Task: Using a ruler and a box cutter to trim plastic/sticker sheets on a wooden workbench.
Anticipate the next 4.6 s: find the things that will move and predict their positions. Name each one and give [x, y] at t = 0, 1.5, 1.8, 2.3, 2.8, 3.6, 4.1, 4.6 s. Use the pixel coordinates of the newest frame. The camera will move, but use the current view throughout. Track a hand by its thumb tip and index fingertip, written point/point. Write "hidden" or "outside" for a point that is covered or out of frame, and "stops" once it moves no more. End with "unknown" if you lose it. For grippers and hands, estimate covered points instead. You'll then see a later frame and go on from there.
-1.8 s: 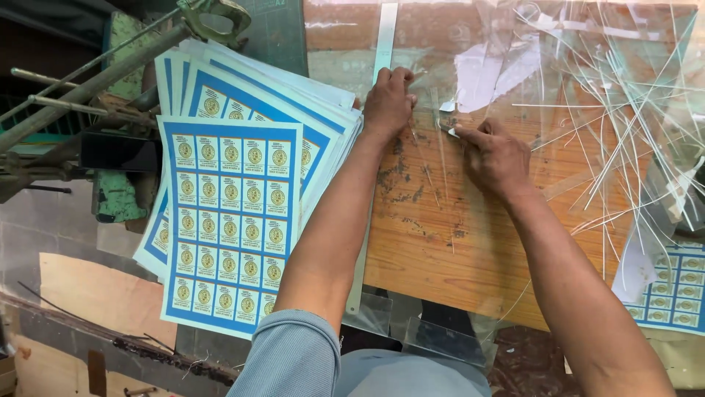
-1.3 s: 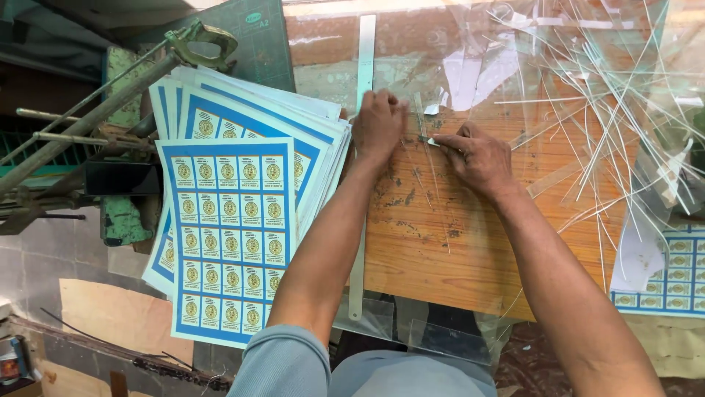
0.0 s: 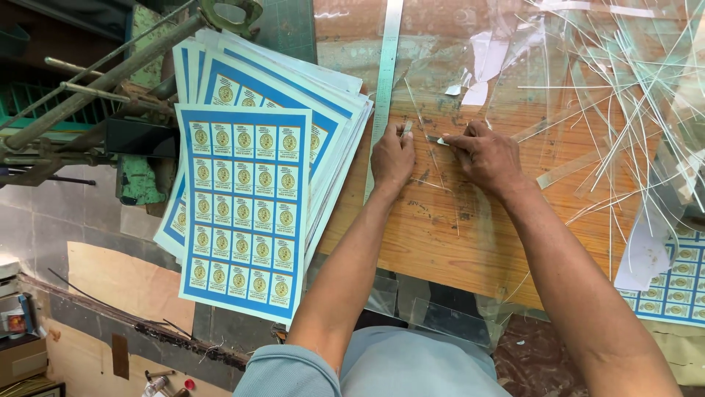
white box cutter: [439, 140] [446, 152] [443, 152] [506, 137] [580, 236] [619, 215] [534, 172] [492, 136]
left hand: [409, 132]/[402, 126] [433, 175]/[438, 145] [436, 156]/[432, 153] [389, 5]/[372, 20] outside [604, 94]/[617, 87] [502, 109]/[483, 63] [471, 118]/[476, 105]
right hand: [454, 148]/[445, 140] [449, 158]/[444, 149] [449, 161]/[441, 151] [510, 143]/[510, 132] [589, 240]/[598, 226] [627, 216]/[638, 202] [549, 178]/[550, 163] [507, 147]/[501, 132]

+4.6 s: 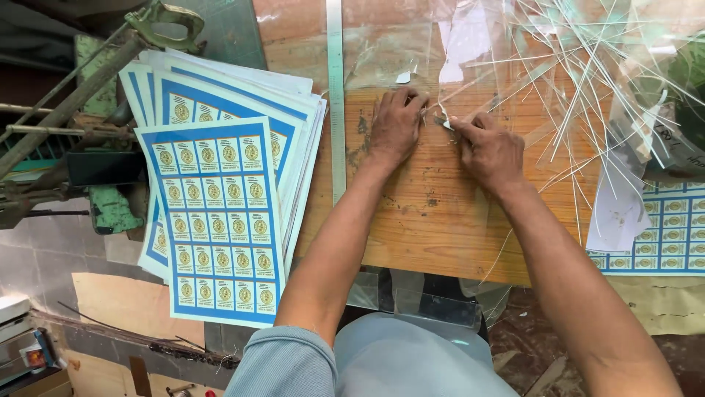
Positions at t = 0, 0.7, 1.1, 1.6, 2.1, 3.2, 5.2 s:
white box cutter: [447, 125] [461, 133] [548, 192] [549, 228] stops
blue-bordered sticker sheet: [215, 223] [215, 223] [215, 223] [215, 223] [215, 223] [215, 223] [246, 199]
clear plastic strip: hidden [445, 116] [489, 185] [567, 242] [586, 42] [549, 22] hidden
left hand: [422, 110]/[425, 97] [432, 112]/[434, 110] [427, 240]/[437, 240] [510, 217]/[513, 220] [502, 31]/[496, 25] outside [209, 286]/[185, 284]
right hand: [461, 134]/[453, 120] [465, 142]/[447, 127] [556, 206]/[560, 193] [687, 234]/outside [668, 92]/[646, 87] [678, 78]/[680, 94] [461, 205]/[466, 204]

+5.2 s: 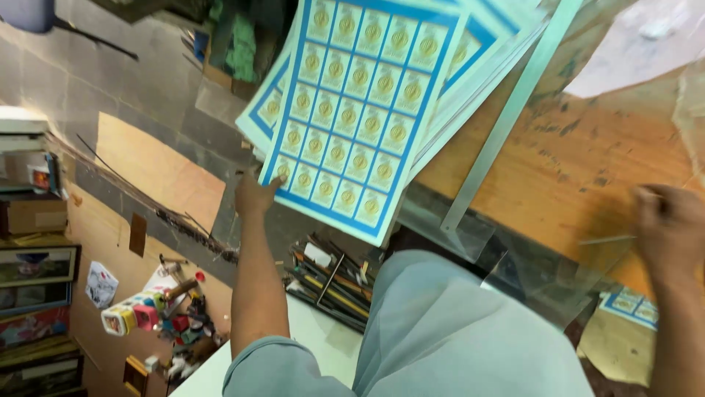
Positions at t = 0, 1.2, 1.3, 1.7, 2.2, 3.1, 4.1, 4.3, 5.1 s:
long steel ruler: [514, 108] [554, 158] [573, 158] [547, 138] [546, 124] [534, 159] [538, 142] [539, 144] [541, 154]
blue-bordered sticker sheet: [352, 108] [425, 127] [421, 122] [440, 122] [445, 115] [466, 123] [471, 120] [469, 122] [462, 118]
left hand: [284, 179]/[257, 167] [331, 190]/[328, 187] [333, 189]/[328, 188] [355, 197]/[341, 181] [517, 132]/[532, 70] [543, 139]/[560, 60] [542, 147]/[566, 60] [542, 147]/[569, 60] [540, 162]/[571, 66]
right hand: [606, 201]/[611, 202] [516, 255]/[538, 251] [512, 256]/[542, 252] [491, 248]/[526, 240] [500, 250]/[533, 241] [503, 264]/[529, 254] [505, 272]/[525, 263] [501, 271]/[521, 262] [499, 274]/[519, 264]

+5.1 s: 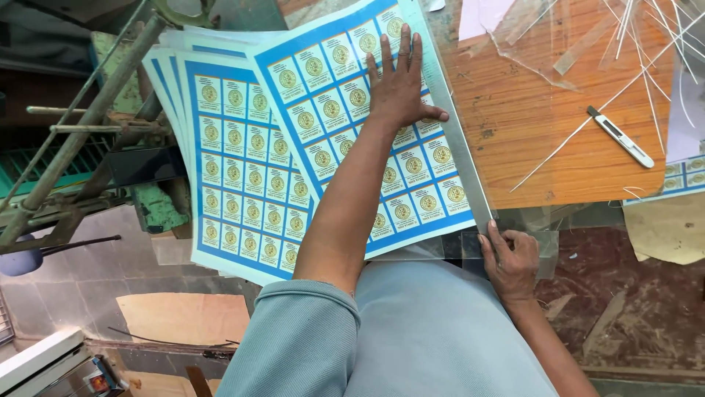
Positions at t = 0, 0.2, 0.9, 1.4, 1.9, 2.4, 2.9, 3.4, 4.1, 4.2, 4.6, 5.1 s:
white box cutter: [621, 138] [621, 138] [621, 138] [601, 132] [445, 15] hidden hidden hidden hidden hidden hidden hidden
left hand: [449, 125]/[417, 36] [447, 128]/[414, 37] [444, 126]/[413, 36] [440, 115]/[411, 27] [442, 119]/[413, 27] [435, 121]/[412, 31] [435, 121]/[413, 30] [435, 119]/[414, 31] [439, 121]/[417, 50] [440, 120]/[417, 57] [437, 111]/[413, 82] [436, 105]/[409, 56]
right hand: [481, 239]/[489, 222] [480, 239]/[488, 221] [586, 179]/[607, 156] [594, 145]/[609, 147] [449, 33]/[453, 6] [419, 18]/outside [417, 25]/outside [438, 78]/[438, 48] [468, 190]/[469, 161] [472, 201]/[473, 171] [487, 256]/[487, 225] [493, 274]/[496, 244]

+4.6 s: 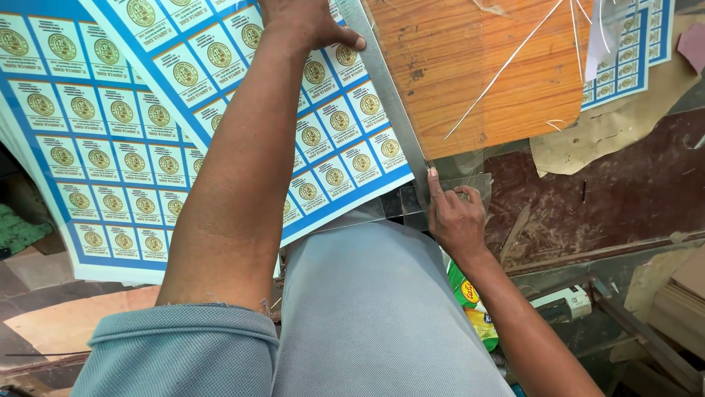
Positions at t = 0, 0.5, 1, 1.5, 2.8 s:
white box cutter: hidden hidden [457, 156] [459, 153] [498, 102]
long steel ruler: [381, 72] [381, 72] [380, 39] [394, 20] outside
blue-bordered sticker sheet: [259, 94] [259, 94] [288, 58] [197, 49] [212, 129]
left hand: [359, 44]/[325, 10] [357, 36]/outside outside outside [9, 195]/[1, 190]
right hand: [436, 200]/[433, 169] [444, 218]/[444, 186] [438, 167]/[469, 143] [448, 149]/[454, 150] [397, 104]/[438, 41]

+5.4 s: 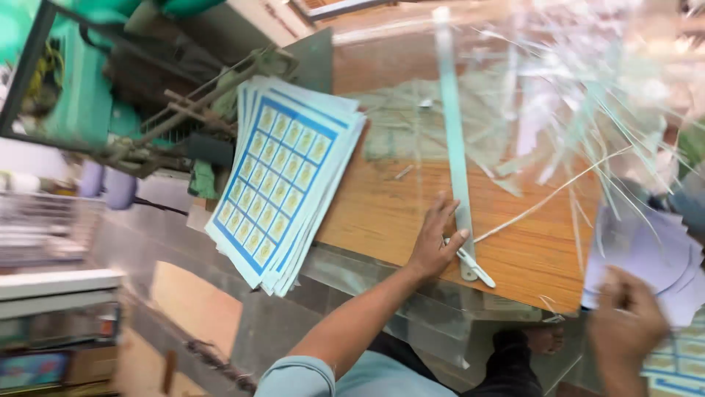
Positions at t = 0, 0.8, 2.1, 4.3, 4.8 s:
long steel ruler: [454, 143] [482, 142] [373, 188] [373, 188] hidden
blue-bordered sticker sheet: [272, 182] [323, 246] [301, 271] [265, 275] [265, 275]
stack of sticker sheets: [284, 185] [284, 185] [284, 185] [362, 238] [390, 264]
left hand: [460, 232]/[446, 198] [320, 306]/[279, 279] [271, 329]/[273, 328] [293, 369]/[298, 363] [313, 394]/[326, 384]
right hand: [615, 287]/[614, 283] [456, 276]/[448, 253] [317, 247]/[318, 246] unknown

